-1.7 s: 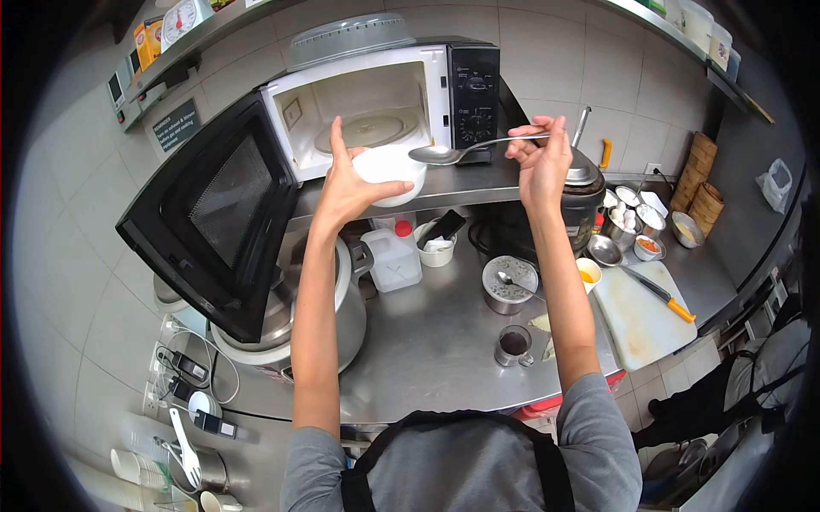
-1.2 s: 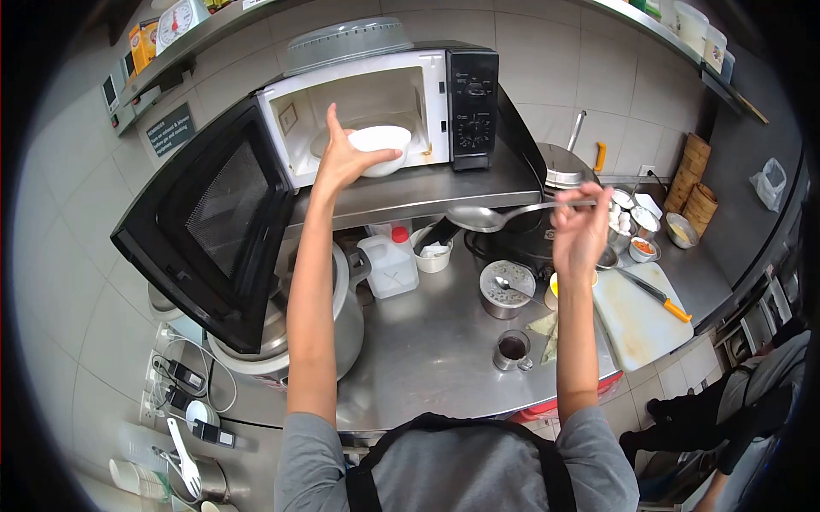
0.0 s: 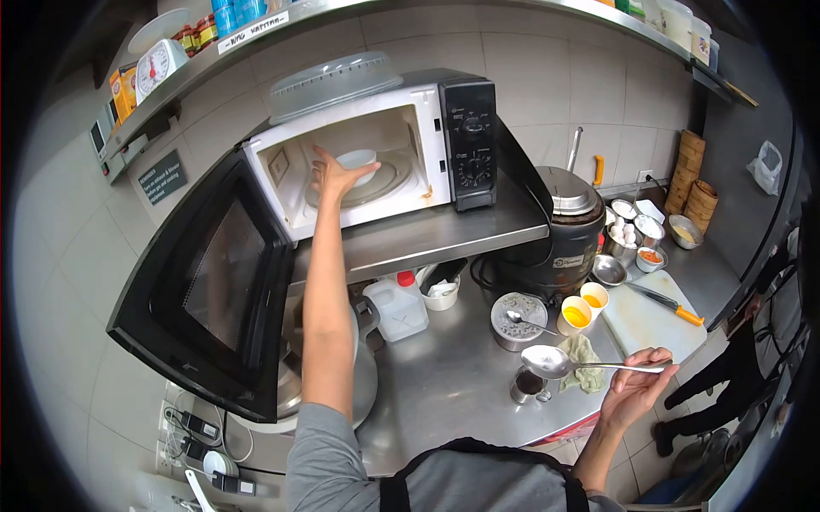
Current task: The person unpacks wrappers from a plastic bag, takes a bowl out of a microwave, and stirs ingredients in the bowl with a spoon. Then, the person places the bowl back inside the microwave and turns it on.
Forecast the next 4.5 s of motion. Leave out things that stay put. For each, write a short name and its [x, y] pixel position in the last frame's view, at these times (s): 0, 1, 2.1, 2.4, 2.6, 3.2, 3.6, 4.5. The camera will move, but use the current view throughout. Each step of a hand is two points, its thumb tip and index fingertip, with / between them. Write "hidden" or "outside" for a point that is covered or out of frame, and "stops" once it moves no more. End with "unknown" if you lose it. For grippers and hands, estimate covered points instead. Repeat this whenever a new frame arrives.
large metal serving spoon: [591, 365] [550, 368] [552, 348] [559, 350] [560, 351] [559, 361] [552, 354] [537, 341]
black microwave door: [214, 284] [344, 186] [343, 170] stops
left hand: [375, 170]/[313, 148] [454, 225]/[435, 238] [481, 172]/[467, 172] [481, 173]/[469, 173] [480, 174]/[468, 172] [471, 107]/[457, 101] [439, 61]/[435, 47] [435, 67]/[433, 52]
right hand: [678, 368]/[656, 358] [649, 352]/[622, 345] [644, 338]/[619, 331] [650, 344]/[624, 335] [651, 347]/[626, 337] [655, 355]/[628, 346] [645, 346]/[619, 337] [626, 330]/[600, 322]

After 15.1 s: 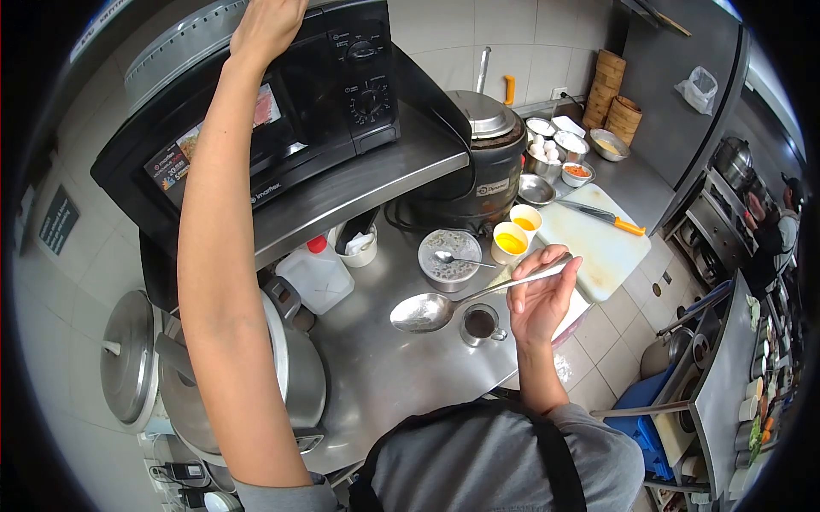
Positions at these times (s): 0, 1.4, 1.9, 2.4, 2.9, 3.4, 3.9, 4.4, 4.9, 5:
large metal serving spoon: [478, 294] [482, 295] [522, 303] [546, 309] [538, 308] [523, 305] [515, 301] [487, 303] stops
right hand: [583, 260]/[550, 258] [582, 261]/[550, 260] [598, 276]/[567, 274] [607, 285]/[579, 284] [603, 283]/[574, 281] [600, 280]/[570, 278] [597, 279]/[567, 276] [591, 272]/[558, 272] [585, 269]/[553, 269] [585, 269]/[553, 269]

